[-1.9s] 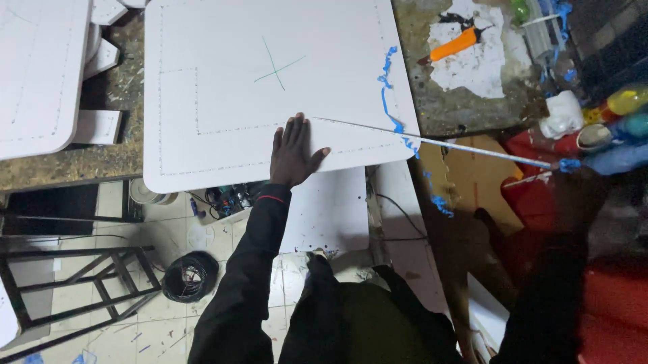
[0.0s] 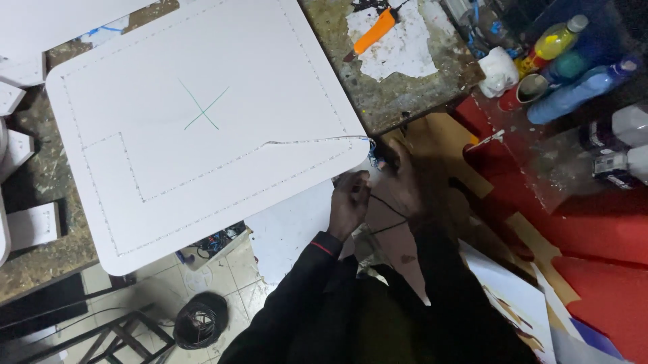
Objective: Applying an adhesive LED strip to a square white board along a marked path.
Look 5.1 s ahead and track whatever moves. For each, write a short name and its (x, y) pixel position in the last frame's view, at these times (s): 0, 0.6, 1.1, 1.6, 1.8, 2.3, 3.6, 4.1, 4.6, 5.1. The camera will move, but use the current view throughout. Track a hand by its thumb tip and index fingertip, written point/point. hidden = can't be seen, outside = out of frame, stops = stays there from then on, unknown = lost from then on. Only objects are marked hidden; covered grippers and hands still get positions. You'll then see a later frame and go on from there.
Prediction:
white adhesive LED strip: (329, 140) (306, 141) (344, 131) (328, 92) (252, 93) (277, 89) (308, 104) (302, 96) (321, 109) (323, 111)
blue backing tape: (373, 152) (370, 161) (375, 174) (524, 14) (464, 118) hidden hidden hidden hidden hidden
left hand: (369, 181)/(369, 172) (350, 145)/(353, 127) (347, 136)/(348, 129) (286, 116)/(288, 119) (266, 120)/(266, 119) (286, 114)/(290, 106) (263, 155)/(232, 150) (255, 160)/(219, 154) (258, 160)/(226, 153) (288, 150)/(262, 139)
right hand: (383, 163)/(392, 140) (369, 152)/(373, 136) (346, 138)/(343, 131) outside (583, 2)/(582, 2) (390, 99)/(392, 100) (323, 103)/(325, 100) (308, 95)/(312, 94) (333, 106)/(336, 106) (336, 106)/(340, 114)

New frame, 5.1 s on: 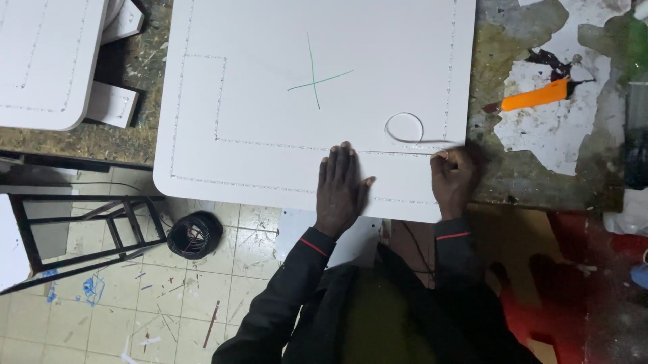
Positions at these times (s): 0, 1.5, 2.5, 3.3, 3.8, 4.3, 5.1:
white adhesive LED strip: (425, 150) (450, 148) (425, 115) (437, 119) (410, 104) (408, 100) (406, 70)
left hand: (374, 179)/(355, 151) (395, 159)/(391, 157) (389, 157)/(391, 154) (390, 160)/(391, 156) (397, 153)/(399, 145) (387, 160)/(393, 157) (385, 160)/(393, 156)
right hand: (441, 153)/(439, 163) (452, 153)/(454, 153) (434, 102)/(433, 98) (448, 106)/(453, 102) (408, 88)/(411, 83) (406, 84)/(408, 85) (407, 41)/(406, 30)

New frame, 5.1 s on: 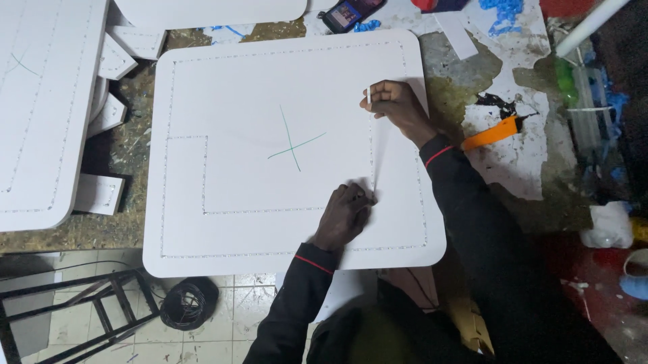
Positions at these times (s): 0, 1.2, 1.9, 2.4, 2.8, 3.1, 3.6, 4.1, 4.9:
white adhesive LED strip: (371, 129) (364, 140) (365, 145) (366, 146) (366, 144) (372, 145) stops
right hand: (366, 106)/(364, 96) (386, 156)/(384, 154) (378, 189)/(371, 180) (379, 194)/(374, 194) (376, 202)/(371, 194) (380, 200)/(380, 199) (380, 202)/(384, 203) stops

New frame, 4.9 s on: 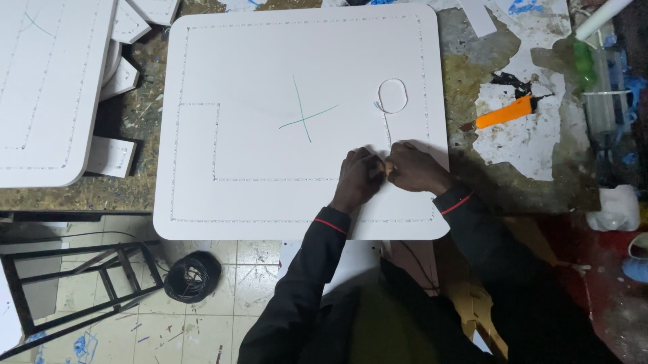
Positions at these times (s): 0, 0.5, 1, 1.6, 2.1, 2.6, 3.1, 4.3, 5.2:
white adhesive LED strip: (386, 118) (386, 119) (385, 121) (381, 117) (384, 105) (376, 79) (379, 111) (367, 112) (392, 89)
left hand: (383, 176)/(382, 172) (383, 177)/(383, 174) (384, 181)/(385, 178) (380, 160)/(384, 148) (383, 96)/(379, 95) (373, 43)/(371, 31) (338, 104)/(319, 93) (380, 184)/(387, 181) (377, 189)/(385, 182)
right hand: (388, 174)/(394, 177) (396, 175)/(390, 160) (399, 167)/(395, 163) (401, 140)/(398, 131) (396, 138)/(393, 132) (385, 138)/(388, 124) (385, 129)/(386, 129) (381, 128)/(379, 125) (388, 85)/(388, 86)

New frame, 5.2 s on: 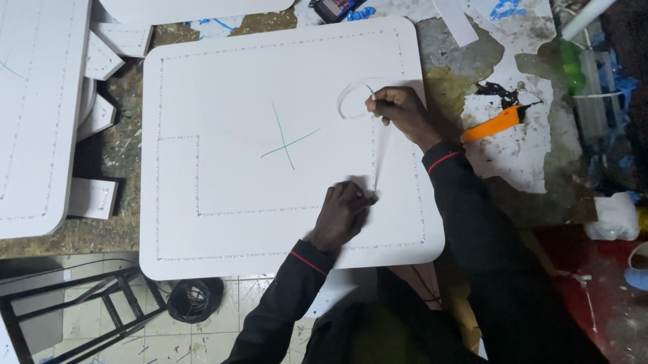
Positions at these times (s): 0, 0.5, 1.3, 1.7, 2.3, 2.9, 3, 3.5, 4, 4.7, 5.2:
white adhesive LED strip: (372, 109) (368, 107) (366, 96) (363, 98) (363, 101) (363, 99) (362, 97) (362, 94) (365, 103) (359, 92) (360, 79)
left hand: (365, 211)/(373, 203) (363, 214)/(374, 204) (364, 212)/(374, 205) (362, 208)/(373, 202) (365, 212)/(369, 208) (365, 212)/(368, 209) (365, 211)/(368, 208) (364, 210)/(369, 205) (362, 211)/(372, 203) (359, 70)/(354, 61) (360, 53)/(350, 54)
right hand: (368, 105)/(368, 106) (360, 89)/(362, 87) (358, 65)/(362, 62) (354, 65)/(359, 64) (351, 64)/(361, 65) (355, 62)/(363, 48) (361, 55)/(369, 43) (377, 149)/(364, 136) (383, 188)/(368, 179) (366, 131)/(358, 120) (364, 119)/(358, 105)

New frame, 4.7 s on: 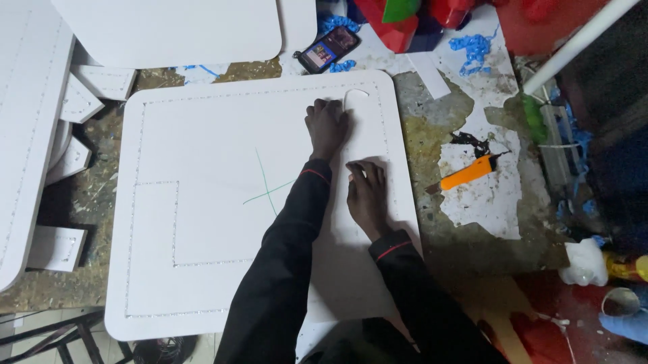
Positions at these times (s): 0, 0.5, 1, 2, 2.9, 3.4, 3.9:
white adhesive LED strip: (345, 136) (347, 125) (347, 127) (345, 117) (349, 131) (347, 138) (347, 111)
left hand: (345, 115)/(340, 106) (346, 99)/(337, 100) (350, 104)/(340, 102) (351, 100)/(340, 101) (351, 103)/(341, 105) (349, 108)/(341, 105) (343, 104)/(344, 99)
right hand: (353, 175)/(345, 165) (351, 163)/(345, 151) (353, 167)/(346, 155) (345, 155)/(344, 142) (362, 214)/(349, 189) (366, 238)/(353, 225) (349, 132)/(346, 114)

